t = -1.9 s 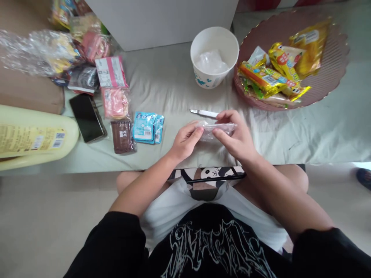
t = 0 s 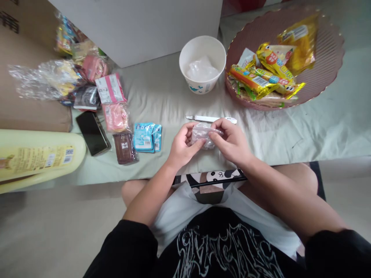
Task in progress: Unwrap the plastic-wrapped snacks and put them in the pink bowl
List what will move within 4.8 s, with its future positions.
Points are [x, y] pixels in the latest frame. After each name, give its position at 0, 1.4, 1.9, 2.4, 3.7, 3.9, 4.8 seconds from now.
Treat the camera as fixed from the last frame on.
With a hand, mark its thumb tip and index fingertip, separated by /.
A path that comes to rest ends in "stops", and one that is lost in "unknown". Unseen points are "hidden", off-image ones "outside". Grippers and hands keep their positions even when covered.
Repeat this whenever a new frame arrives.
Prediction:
clear plastic wrap: [202, 134] hidden hidden hidden [203, 75] stops
white utility knife: [212, 119] [211, 119] [210, 119] [210, 120] [210, 118] [212, 119] [200, 124]
blue snack packets: [147, 137] [147, 137] [147, 137] [147, 137] [143, 133] [174, 125] [178, 120]
clear plastic wrap: [148, 137] [148, 137] [148, 137] [148, 137] [147, 132] [178, 123] [181, 118]
left hand: [207, 140]/[200, 127] [208, 77]/[205, 83] [203, 89]/[205, 88] [214, 69]/[220, 63] [133, 127]/[128, 109] [165, 119]/[161, 102] [170, 113]/[166, 108]
right hand: [208, 134]/[211, 133] [218, 122]/[218, 132] [216, 124]/[216, 134] [217, 123]/[217, 132] [214, 124]/[207, 118] [214, 124]/[208, 123] [206, 126]/[201, 125]

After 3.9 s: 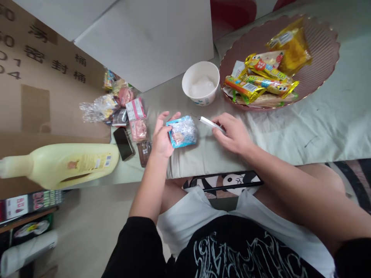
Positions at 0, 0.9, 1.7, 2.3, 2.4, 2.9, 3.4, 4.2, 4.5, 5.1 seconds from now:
white utility knife: [212, 124] [198, 129] [194, 127] [192, 129] [193, 128] [203, 119] [203, 118] [197, 119] stops
blue snack packets: [182, 132] [180, 128] [184, 127] [170, 122] [166, 121] [180, 126] [189, 135] [191, 136] [189, 136] [185, 134]
clear plastic wrap: [185, 130] [183, 126] [187, 125] [173, 118] [168, 117] [182, 123] [192, 131] [198, 134] [197, 133] [192, 130]
left hand: [172, 128]/[169, 115] [175, 122]/[174, 119] [176, 124]/[176, 116] [157, 121]/[156, 114] [153, 121]/[152, 114] [173, 124]/[170, 119] [183, 130]/[181, 128] [192, 133]/[189, 128] [186, 131]/[186, 132] [172, 127]/[171, 129]
right hand: [213, 129]/[209, 128] [208, 131]/[204, 130] [207, 133]/[201, 125] [206, 134]/[199, 127] [208, 133]/[200, 126] [218, 126]/[210, 118] [218, 124]/[211, 116] [209, 136]/[209, 140] [213, 134]/[211, 138] [218, 131]/[216, 134]

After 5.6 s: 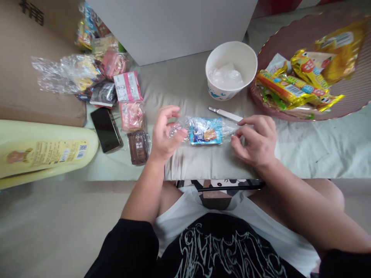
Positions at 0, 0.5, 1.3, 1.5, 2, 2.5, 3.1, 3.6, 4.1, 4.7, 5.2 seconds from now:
blue snack packets: [205, 131] [206, 132] [204, 138] [202, 138] [202, 138] [203, 136] [202, 139] stops
clear plastic wrap: [206, 130] [202, 130] [205, 132] [206, 132] [203, 130] [205, 131] [210, 134] [208, 134] [209, 141] [201, 132] [193, 136]
left hand: [187, 129]/[180, 113] [172, 111]/[170, 124] [169, 106]/[172, 121] [166, 103]/[170, 120] [167, 104]/[171, 119] [168, 104]/[172, 119] [169, 105]/[168, 121] [166, 103]/[167, 120] [163, 102]/[168, 118] [164, 105]/[162, 115] [155, 106]/[153, 111]
right hand: [234, 135]/[234, 138] [230, 131]/[226, 130] [239, 127]/[232, 129] [247, 124]/[241, 129] [233, 133]/[229, 123] [245, 127]/[239, 129] [252, 119]/[244, 122] [250, 125]/[248, 117] [267, 122]/[262, 116] [228, 139]/[222, 132] [227, 149]/[224, 153]

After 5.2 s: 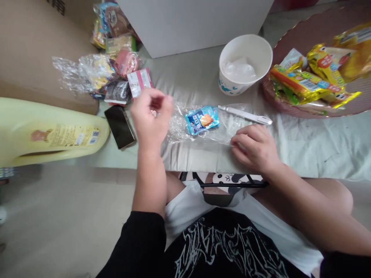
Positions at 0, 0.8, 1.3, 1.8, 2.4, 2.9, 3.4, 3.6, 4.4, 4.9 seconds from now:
blue snack packets: [202, 120] [202, 120] [205, 129] [208, 133] [211, 133] [235, 120] [301, 113] outside [370, 81] [370, 81]
clear plastic wrap: [203, 126] [208, 152] [196, 154] [196, 151] [191, 149] [201, 138] [219, 140] [219, 142] [223, 139] [207, 133]
left hand: [168, 94]/[166, 99] [186, 177]/[186, 174] [185, 148]/[177, 141] [190, 135]/[184, 138] [181, 140]/[178, 143] [192, 134]/[189, 144] [187, 127]/[187, 132] [188, 128]/[187, 133] [188, 128]/[187, 132] [169, 124]/[171, 126]
right hand: [234, 142]/[231, 146] [237, 178]/[227, 172] [219, 149]/[210, 128] [216, 150]/[209, 129] [213, 151]/[208, 131] [229, 129]/[228, 115] [312, 122]/[356, 105] unknown

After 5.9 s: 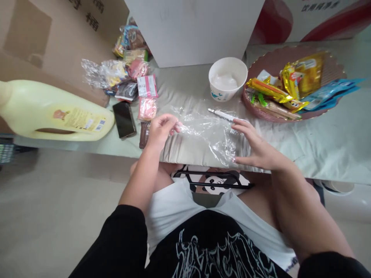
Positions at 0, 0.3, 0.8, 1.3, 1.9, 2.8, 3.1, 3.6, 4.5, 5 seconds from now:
clear plastic wrap: [206, 133] [202, 126] [203, 125] [204, 128] [207, 128] [213, 123] [205, 131] [206, 137] [202, 129] [199, 134]
left hand: [178, 117]/[176, 123] [180, 121]/[178, 127] [172, 122]/[172, 124] [173, 113]/[171, 116] [169, 118]/[175, 116] [179, 123]/[178, 108] [177, 133]/[176, 113] [188, 151]/[195, 126] [185, 127]/[190, 126] [179, 123]/[185, 126]
right hand: [231, 158]/[229, 127] [223, 137]/[222, 140] [237, 124]/[235, 130] unknown

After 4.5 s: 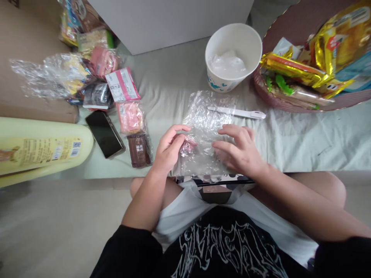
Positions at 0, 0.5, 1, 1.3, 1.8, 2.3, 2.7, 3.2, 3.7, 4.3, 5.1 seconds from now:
clear plastic wrap: [207, 135] [205, 144] [216, 136] [212, 137] [216, 136] [216, 133] [216, 134] [214, 134] [218, 135] [212, 127] [211, 128]
left hand: [184, 135]/[190, 132] [176, 133]/[184, 133] [212, 163]/[212, 147] [196, 137]/[197, 142] [197, 134]/[194, 144] [200, 132]/[197, 131] [198, 135]/[194, 126] [194, 133]/[193, 131] [196, 135]/[202, 120] [192, 134]/[187, 129] [196, 134]/[185, 114]
right hand: [218, 147]/[211, 146] [214, 167]/[215, 169] [229, 138]/[231, 147] [231, 134]/[233, 149] [236, 130]/[236, 123] [237, 135]/[227, 131] [235, 134]/[228, 130] [231, 134]/[225, 123] [234, 132]/[232, 116] [236, 131]/[238, 118] [233, 133]/[238, 123]

